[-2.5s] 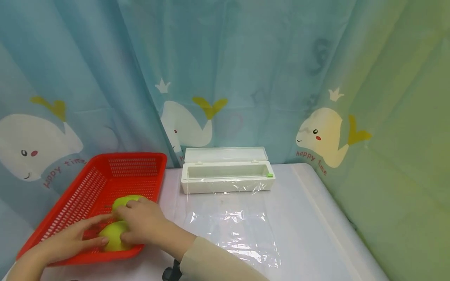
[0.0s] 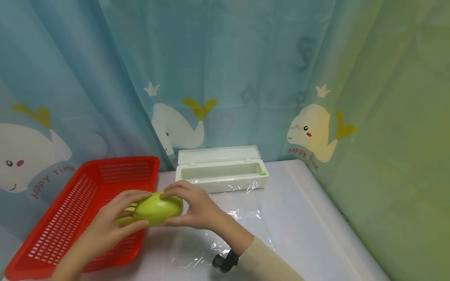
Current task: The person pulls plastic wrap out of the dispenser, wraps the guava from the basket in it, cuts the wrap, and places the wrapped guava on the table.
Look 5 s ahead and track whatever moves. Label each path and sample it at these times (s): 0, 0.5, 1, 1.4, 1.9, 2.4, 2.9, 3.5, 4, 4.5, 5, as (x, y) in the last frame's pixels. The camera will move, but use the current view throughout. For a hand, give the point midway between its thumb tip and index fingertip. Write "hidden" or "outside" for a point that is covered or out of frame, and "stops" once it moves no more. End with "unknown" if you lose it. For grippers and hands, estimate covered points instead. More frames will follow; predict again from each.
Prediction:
green guava: (159, 209) (176, 209) (193, 209) (203, 211) (212, 213) (222, 216) stops
left hand: (151, 209) (170, 210) (187, 210) (198, 210) (207, 213) (215, 215) (219, 215) (217, 215) (216, 216) (214, 219) (195, 257)
right hand: (162, 211) (180, 212) (197, 212) (207, 214) (215, 216) (224, 219) (229, 219) (227, 218) (226, 220) (225, 221) (247, 245)

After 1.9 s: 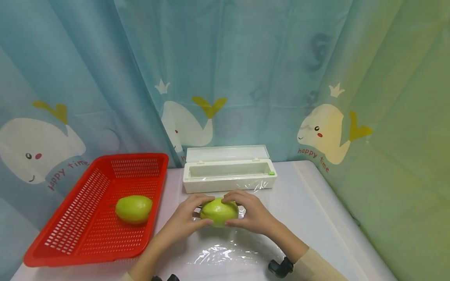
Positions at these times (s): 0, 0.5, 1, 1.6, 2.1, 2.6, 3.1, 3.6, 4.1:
green guava: (219, 212) (228, 215) stops
left hand: (214, 211) (222, 214) (226, 214) (224, 214) (222, 215) (220, 217) (201, 254) (187, 273) (185, 270)
right hand: (222, 215) (231, 218) (235, 218) (234, 217) (233, 219) (232, 220) (253, 245) (275, 266) (273, 263)

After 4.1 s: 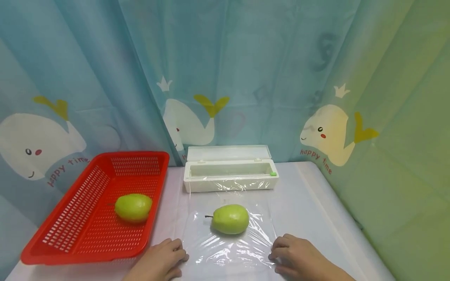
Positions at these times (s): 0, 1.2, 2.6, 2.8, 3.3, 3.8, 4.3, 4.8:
green guava: (231, 219) (231, 219) (231, 213) (232, 213) (233, 213) (233, 213) (232, 210) (230, 208)
clear plastic wrap sheet: (229, 232) (234, 216) (238, 212) (238, 212) (237, 212) (236, 211) (235, 208) (231, 205)
left hand: (184, 271) (194, 227) (237, 203) (239, 203) (240, 203) (240, 201) (237, 196) (227, 191)
right hand: (274, 265) (269, 219) (262, 210) (249, 219) (243, 218) (240, 215) (238, 213) (237, 211)

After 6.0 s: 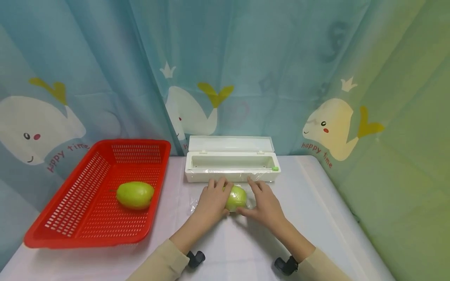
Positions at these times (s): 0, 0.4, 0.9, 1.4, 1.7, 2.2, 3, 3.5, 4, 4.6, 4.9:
green guava: (231, 198) (231, 197) (229, 193) (230, 188) (229, 185) (231, 185) (231, 185) (231, 186) (230, 192) stops
clear plastic wrap sheet: (234, 195) (232, 194) (230, 191) (231, 185) (231, 183) (232, 182) (232, 182) (232, 183) (228, 190) stops
left hand: (231, 199) (230, 198) (229, 193) (228, 190) (228, 187) (228, 187) (227, 185) (226, 183) (215, 182) (193, 171) (189, 169)
right hand: (241, 196) (232, 201) (233, 197) (233, 190) (233, 188) (234, 186) (235, 185) (236, 185) (252, 176) (275, 166) (274, 167)

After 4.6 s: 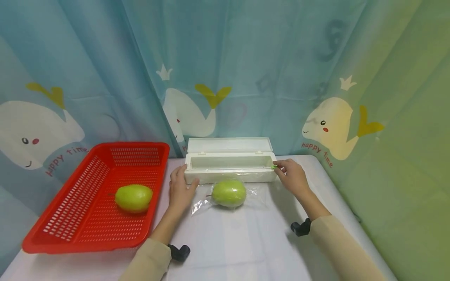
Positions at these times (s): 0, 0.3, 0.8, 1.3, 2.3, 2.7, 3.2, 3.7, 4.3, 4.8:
small green cutter slider: (274, 166) (272, 166) (270, 166) (260, 167) (231, 168) (212, 170) (200, 169) (188, 168) stops
left hand: (192, 172) (188, 171) (191, 173) (191, 172) (191, 172) (191, 173) (188, 173) (187, 178) (208, 189) (238, 188)
right hand: (275, 167) (273, 168) (272, 168) (260, 168) (230, 168) (212, 170) (184, 169) (211, 164) (241, 176) (247, 190)

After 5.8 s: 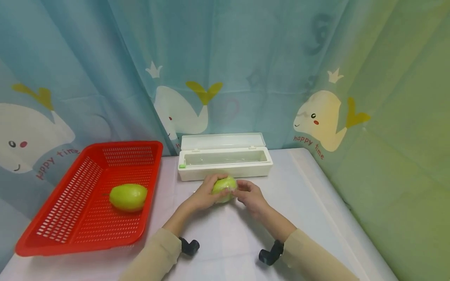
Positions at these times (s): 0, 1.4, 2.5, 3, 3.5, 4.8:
green guava: (224, 189) (233, 173) (227, 190) (225, 194) (224, 192) (227, 190)
clear plastic wrap sheet: (225, 189) (231, 174) (226, 191) stops
left hand: (228, 183) (201, 162) (231, 180) (231, 177) (231, 176) (226, 176)
right hand: (233, 187) (239, 166) (230, 181) (225, 183) (228, 175) (236, 186)

